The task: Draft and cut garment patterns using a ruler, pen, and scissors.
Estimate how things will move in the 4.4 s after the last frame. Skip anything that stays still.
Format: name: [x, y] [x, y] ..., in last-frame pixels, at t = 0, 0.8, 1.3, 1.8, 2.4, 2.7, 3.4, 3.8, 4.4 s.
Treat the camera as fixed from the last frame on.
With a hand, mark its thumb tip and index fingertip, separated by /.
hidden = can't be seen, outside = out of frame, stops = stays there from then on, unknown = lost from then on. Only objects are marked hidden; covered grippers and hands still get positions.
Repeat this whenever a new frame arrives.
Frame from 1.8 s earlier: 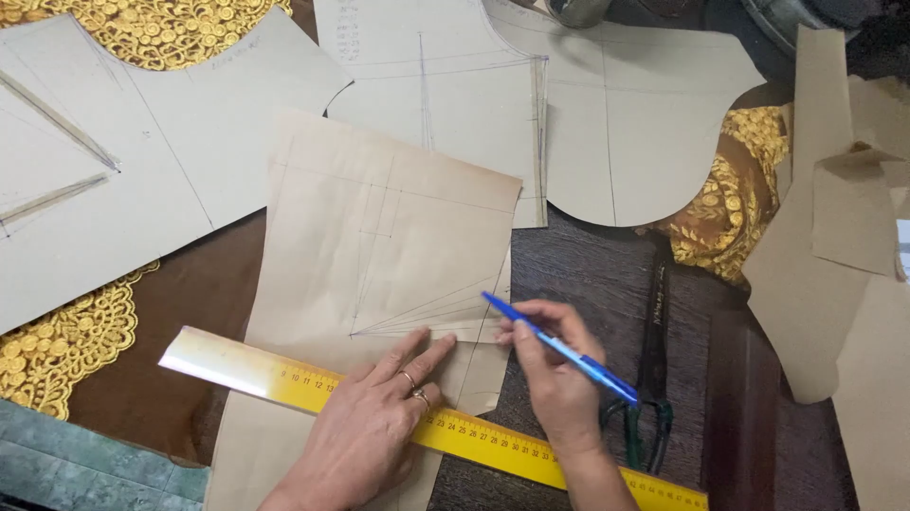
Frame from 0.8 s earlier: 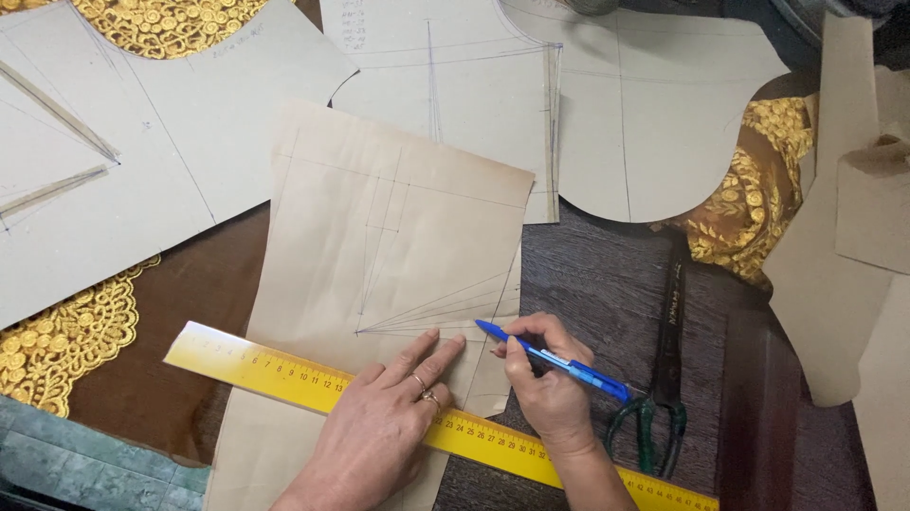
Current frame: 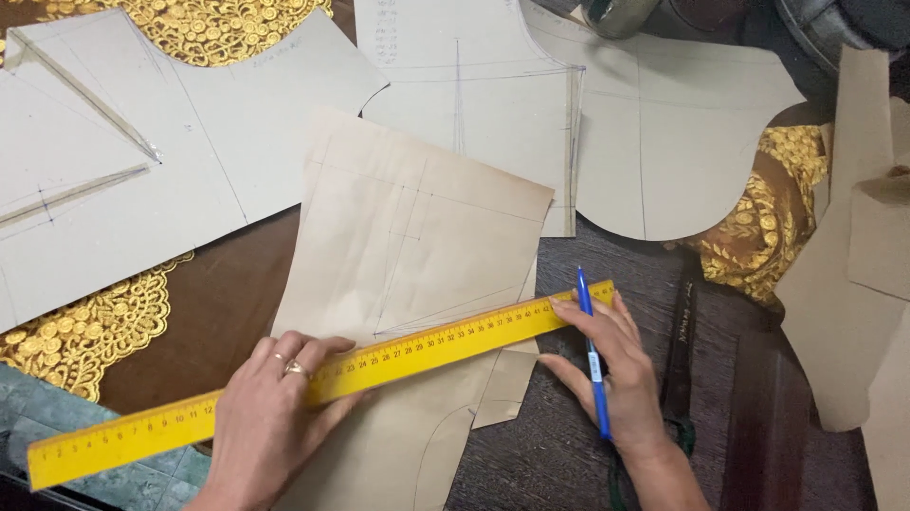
yellow ruler: [338, 376] [365, 358] [366, 356] [370, 356] [367, 355] [366, 356] [366, 360] [371, 357] [376, 356]
blue ballpoint pen: [593, 355] [580, 346] [581, 344] [582, 344] [582, 344] [581, 343] [582, 345] [592, 339] [442, 309]
left hand: [366, 393]/[347, 346] [362, 379]/[361, 342] [360, 375]/[360, 338] [365, 379]/[354, 336] [364, 375]/[355, 337] [343, 377]/[361, 341] [429, 405]/[450, 348] [464, 400]/[474, 343] [468, 400]/[466, 359]
right hand: [541, 363]/[562, 311] [530, 345]/[555, 303] [533, 342]/[554, 303] [534, 341]/[553, 307] [533, 342]/[553, 307] [534, 339]/[553, 308] [535, 340]/[555, 307] [551, 335]/[562, 295] [402, 323]/[399, 328]

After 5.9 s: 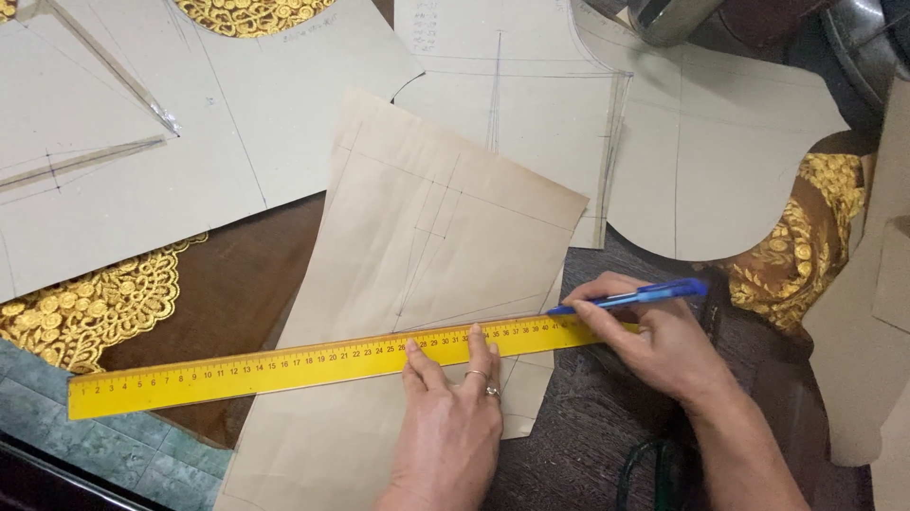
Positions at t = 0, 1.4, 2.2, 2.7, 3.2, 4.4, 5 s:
yellow ruler: [387, 355] [384, 356] [354, 377] [354, 350] stops
blue ballpoint pen: [627, 298] [601, 350] [598, 407] [599, 397] stops
left hand: [485, 407]/[490, 351] [379, 386]/[370, 333] [344, 373]/[340, 358] [340, 369]/[352, 327] [366, 375]/[391, 351] stops
right hand: [578, 305]/[567, 311] [575, 328]/[552, 304] [549, 401]/[573, 362] [546, 386]/[580, 350] stops

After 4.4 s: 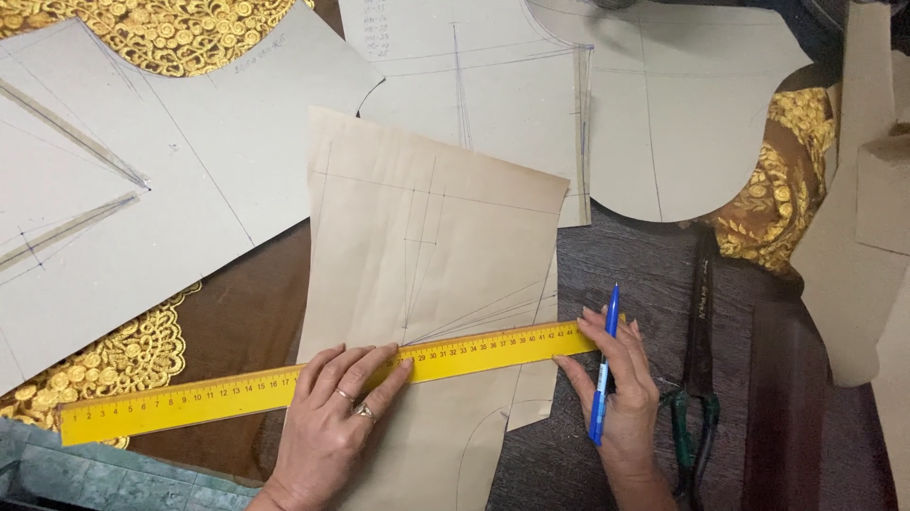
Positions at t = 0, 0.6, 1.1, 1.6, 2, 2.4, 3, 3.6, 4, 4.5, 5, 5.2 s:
yellow ruler: [368, 373] [372, 370] [374, 370] [377, 372] [375, 371] [373, 371] [373, 371] [375, 369] [376, 368] [385, 367] stops
blue ballpoint pen: [604, 363] [606, 364] [607, 363] [609, 363] [607, 363] [607, 363] [607, 363] [611, 362] [660, 337] [610, 325] [457, 329] [441, 326]
left hand: [380, 389]/[407, 362] [382, 384]/[408, 360] [383, 383]/[409, 358] [385, 383]/[410, 360] [385, 384]/[409, 361] [385, 384]/[409, 361] [383, 384]/[411, 362] [480, 400]/[491, 349] [482, 393]/[511, 348] [484, 392]/[512, 346] [479, 389]/[442, 350] [480, 391]/[438, 359]
right hand: [560, 359]/[581, 325] [561, 359]/[583, 325] [562, 359]/[584, 325] [564, 358]/[585, 325] [563, 358]/[584, 327] [565, 357]/[583, 326] [562, 358]/[584, 326] [564, 356]/[589, 324] [622, 322]/[593, 313] [571, 324]/[558, 320] [417, 339]/[411, 343] [402, 341]/[397, 343]

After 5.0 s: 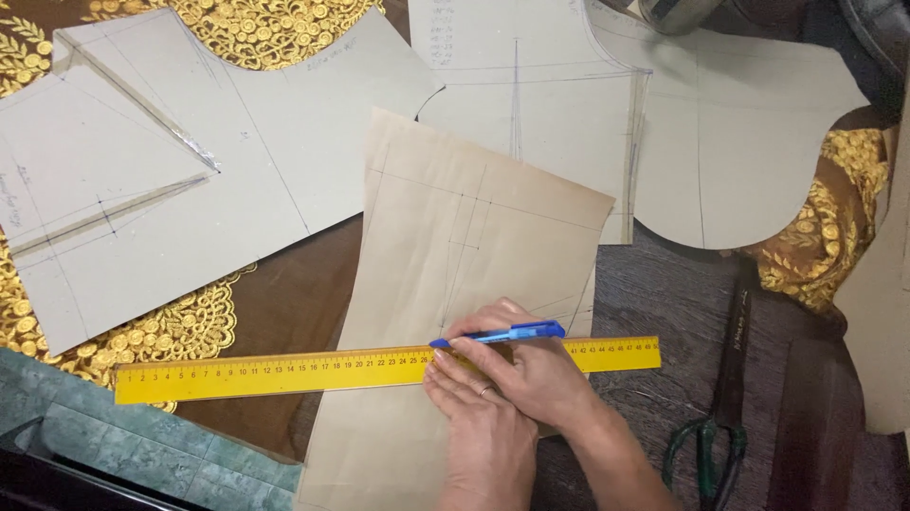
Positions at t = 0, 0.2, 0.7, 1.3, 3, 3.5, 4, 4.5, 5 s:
yellow ruler: [409, 366] [411, 365] [402, 361] [571, 254] [740, 265] stops
blue ballpoint pen: [498, 335] [482, 330] [663, 388] [718, 393] [696, 367] [586, 296] [584, 275] stops
brown paper bodice pattern piece with folded dart: [455, 325] [455, 325] [455, 325] [455, 325] [484, 406] [485, 394] stops
left hand: [505, 397]/[472, 355] [505, 399]/[467, 363] [397, 364]/[403, 337] [375, 256]/[358, 221] unknown
right hand: [459, 340]/[450, 344] [444, 341]/[437, 342] [627, 364]/[605, 345] [670, 373]/[700, 336] [664, 339]/[640, 313] [540, 275]/[541, 265] [543, 256]/[539, 253] [538, 254]/[534, 252] [534, 255]/[532, 253]

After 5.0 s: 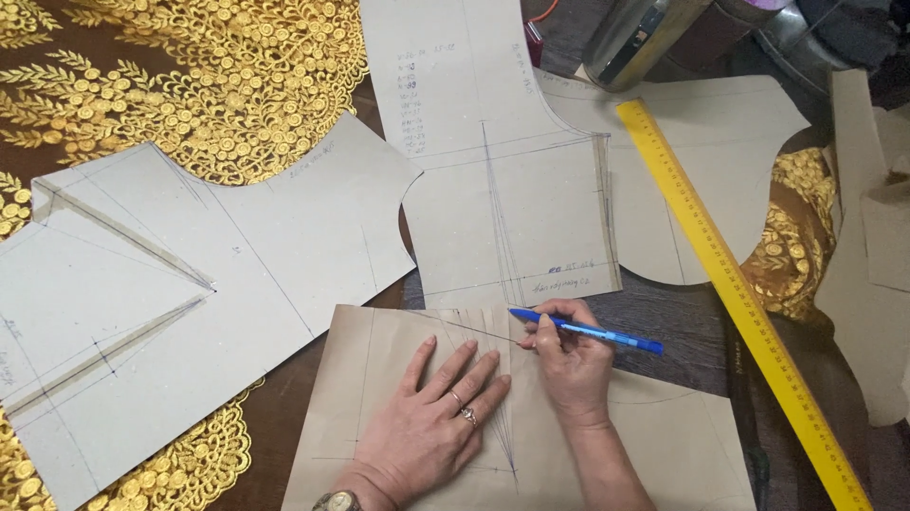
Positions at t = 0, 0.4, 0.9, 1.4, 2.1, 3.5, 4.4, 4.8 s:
blue ballpoint pen: [587, 329] [585, 329] [589, 329] [575, 363] [570, 365] [532, 315] [532, 316] [578, 324]
right hand: [542, 316]/[540, 314] [542, 316]/[538, 314] [545, 316]/[542, 312] [526, 348]/[524, 347] [524, 355]/[521, 356] [491, 310]/[487, 311] [489, 310]/[486, 313] [536, 304]/[534, 300]

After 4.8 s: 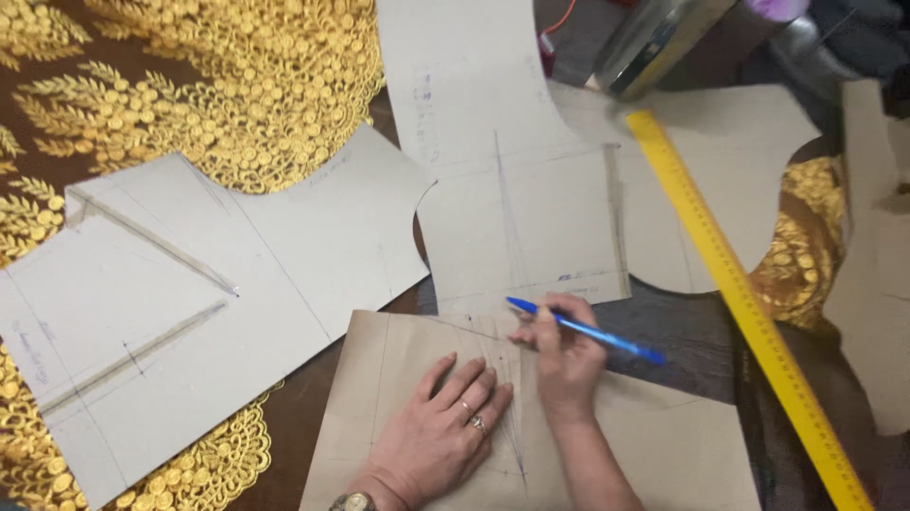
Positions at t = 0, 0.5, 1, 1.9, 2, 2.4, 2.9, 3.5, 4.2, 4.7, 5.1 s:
blue ballpoint pen: [586, 331] [733, 455] [691, 456] [688, 454] [689, 455] [691, 446] [696, 448] [703, 450] [787, 439] [780, 443] [802, 441]
brown paper bodice pattern piece with folded dart: [523, 466] [523, 466] [523, 466] [523, 466] [523, 466] [523, 466] [523, 466] [535, 457] [524, 436] [523, 436] [514, 431]
left hand: [495, 431]/[507, 388] [496, 434]/[512, 393] [497, 433]/[517, 393] [505, 437]/[529, 394] [506, 435]/[529, 393] [504, 426]/[526, 386] [343, 385]/[334, 341] [372, 403]/[360, 436] [344, 367]/[335, 405] [332, 350]/[350, 398] [347, 379]/[359, 368]
right hand: [545, 311]/[543, 307] [713, 413]/[705, 387] [670, 428]/[668, 404] [669, 431]/[668, 404] [671, 429]/[670, 404] [672, 422]/[675, 395] [675, 427]/[682, 400] [683, 427]/[688, 400] [759, 413]/[754, 386] [751, 417]/[745, 389] [778, 408]/[776, 384]

